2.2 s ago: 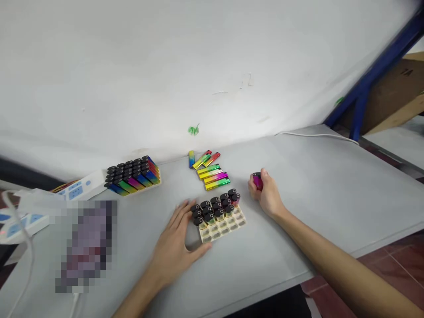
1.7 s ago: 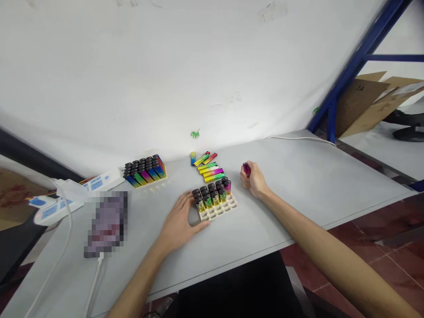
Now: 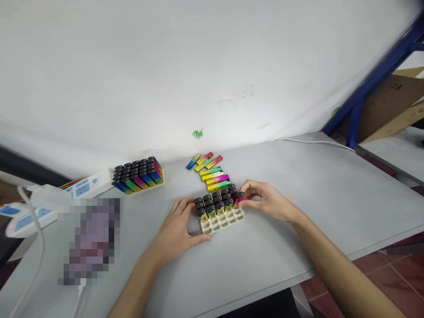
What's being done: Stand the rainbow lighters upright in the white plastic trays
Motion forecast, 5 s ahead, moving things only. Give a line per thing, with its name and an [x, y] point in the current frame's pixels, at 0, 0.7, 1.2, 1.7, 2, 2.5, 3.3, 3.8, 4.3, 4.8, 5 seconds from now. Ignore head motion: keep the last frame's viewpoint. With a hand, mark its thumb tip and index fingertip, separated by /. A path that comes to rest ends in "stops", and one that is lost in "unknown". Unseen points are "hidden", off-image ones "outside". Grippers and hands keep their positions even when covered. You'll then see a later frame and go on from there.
blue and gold lighter: [193, 162] [193, 162] [191, 163] [184, 150] [235, 151] [254, 172] [256, 173] [253, 175] [214, 231] [213, 231] [206, 234]
left hand: [210, 234]/[203, 205] [209, 234]/[203, 205] [208, 240]/[202, 209] [208, 243]/[201, 212] [209, 241]/[201, 212] [206, 237]/[201, 212] [217, 241]/[208, 213] [217, 242]/[204, 211] [219, 239]/[208, 205] [219, 240]/[209, 210] [216, 242]/[206, 211]
right hand: [239, 204]/[243, 198] [242, 203]/[243, 201] [197, 160]/[193, 162] [183, 155]/[178, 151] [235, 146]/[227, 145] [253, 160]/[255, 177] [255, 161]/[257, 177] [253, 174]/[248, 170] [214, 235]/[212, 225] [213, 230]/[225, 231] [256, 188]/[248, 192]

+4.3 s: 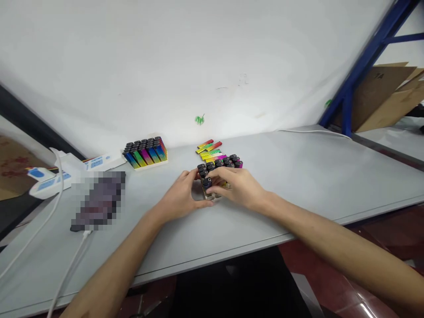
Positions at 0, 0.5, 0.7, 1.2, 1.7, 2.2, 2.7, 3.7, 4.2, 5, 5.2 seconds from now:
green and gold lighter: hidden hidden hidden [226, 162] [241, 154] [245, 155] [246, 153] [239, 153] [247, 142] [212, 187] [212, 185]
left hand: [214, 203]/[205, 176] [214, 203]/[206, 178] [211, 204]/[203, 179] [203, 208]/[198, 182] [205, 208]/[198, 180] [208, 204]/[199, 176] [208, 203]/[197, 176] [208, 203]/[198, 180] [210, 194]/[200, 186] [213, 198]/[204, 173] [215, 195]/[201, 163]
right hand: [208, 191]/[207, 182] [208, 188]/[220, 191] [246, 143]/[240, 154] [229, 168]/[225, 160] [234, 148]/[241, 150] [242, 142]/[244, 160] [245, 141]/[247, 158] [238, 147]/[235, 155] [256, 131]/[257, 130] [212, 188]/[214, 179] [214, 185]/[216, 177]

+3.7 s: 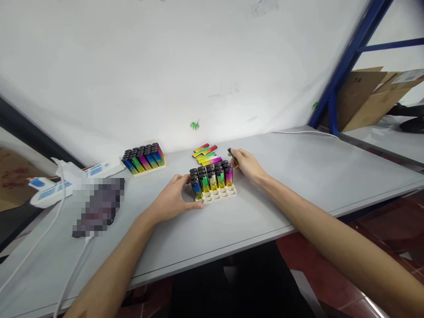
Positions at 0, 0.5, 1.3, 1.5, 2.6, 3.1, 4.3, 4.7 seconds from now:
green and gold lighter: [233, 155] [237, 145] [207, 189] stops
red and gold lighter: [201, 148] [201, 148] [201, 148] [201, 148] [201, 148] [201, 146] [235, 156] [238, 153]
left hand: [204, 205]/[195, 183] [206, 195]/[196, 189] [208, 199]/[199, 176] [210, 196]/[196, 167] [212, 195]/[202, 184] [211, 196]/[200, 186] [210, 192]/[203, 178] [211, 194]/[201, 172]
right hand: [230, 150]/[229, 157] [244, 135]/[246, 134] [207, 189]/[208, 181] [208, 187]/[210, 179] [211, 141]/[205, 144] [211, 146]/[209, 147] [233, 148]/[237, 162] [236, 144]/[240, 160]

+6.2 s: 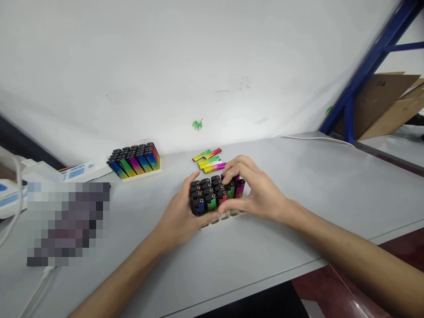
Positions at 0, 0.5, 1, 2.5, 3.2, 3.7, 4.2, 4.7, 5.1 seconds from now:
red and gold lighter: [213, 154] [213, 154] [239, 151] [249, 166] [250, 159] [240, 195] [236, 195] [236, 195] [232, 198]
left hand: [220, 210]/[198, 172] [218, 213]/[207, 183] [218, 212]/[208, 182] [216, 212]/[202, 195] [215, 213]/[200, 195] [215, 212]/[202, 193] stops
right hand: [218, 209]/[226, 186] [225, 150]/[215, 147] [240, 151]/[242, 151] [245, 155]/[254, 173] [251, 153]/[250, 160] [240, 203]/[242, 187] [236, 204]/[238, 188] [235, 205]/[236, 189] [237, 190]/[233, 175]

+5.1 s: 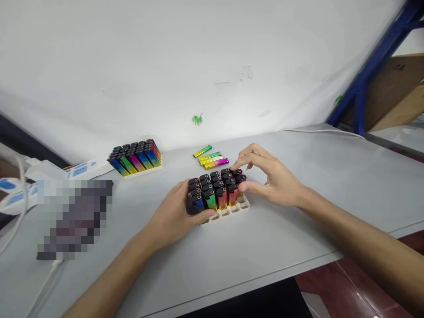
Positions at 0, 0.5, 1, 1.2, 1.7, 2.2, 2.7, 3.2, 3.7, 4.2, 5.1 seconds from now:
green and gold lighter: [203, 151] [203, 151] [206, 149] [219, 143] [251, 162] [256, 162] [255, 161] [256, 161] [251, 164] [246, 187] [242, 190]
left hand: [214, 209]/[202, 189] [214, 210]/[203, 190] [213, 212]/[204, 187] [211, 211]/[205, 184] [213, 207]/[197, 171] [209, 205]/[197, 172] [210, 205]/[198, 173] [210, 206]/[198, 172] [207, 203]/[194, 170] [211, 210]/[200, 174] [210, 207]/[199, 172]
right hand: [237, 188]/[232, 173] [239, 153]/[233, 153] [213, 151]/[209, 148] [222, 143]/[226, 145] [251, 146]/[246, 166] [252, 149]/[258, 170] [252, 148]/[258, 168] [258, 143]/[252, 166] [247, 154]/[251, 163] [251, 185]/[252, 180] [238, 177]/[231, 170]

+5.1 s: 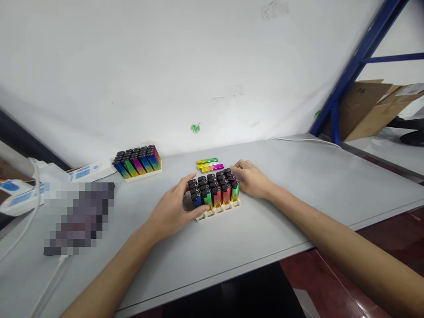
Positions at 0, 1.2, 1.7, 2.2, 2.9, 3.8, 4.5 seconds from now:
magenta and gold lighter: [213, 168] [213, 168] [228, 168] [240, 163] [246, 165] [245, 165] [248, 161]
left hand: [207, 205]/[196, 175] [207, 204]/[197, 176] [205, 203]/[197, 177] [206, 203]/[197, 177] [205, 204]/[196, 178] [207, 208]/[195, 176] [207, 222]/[198, 194]
right hand: [231, 179]/[225, 173] [229, 180]/[219, 167] [236, 170]/[235, 168] [238, 158]/[241, 160] [243, 155]/[244, 167] [242, 158]/[241, 166] [247, 148]/[246, 155]

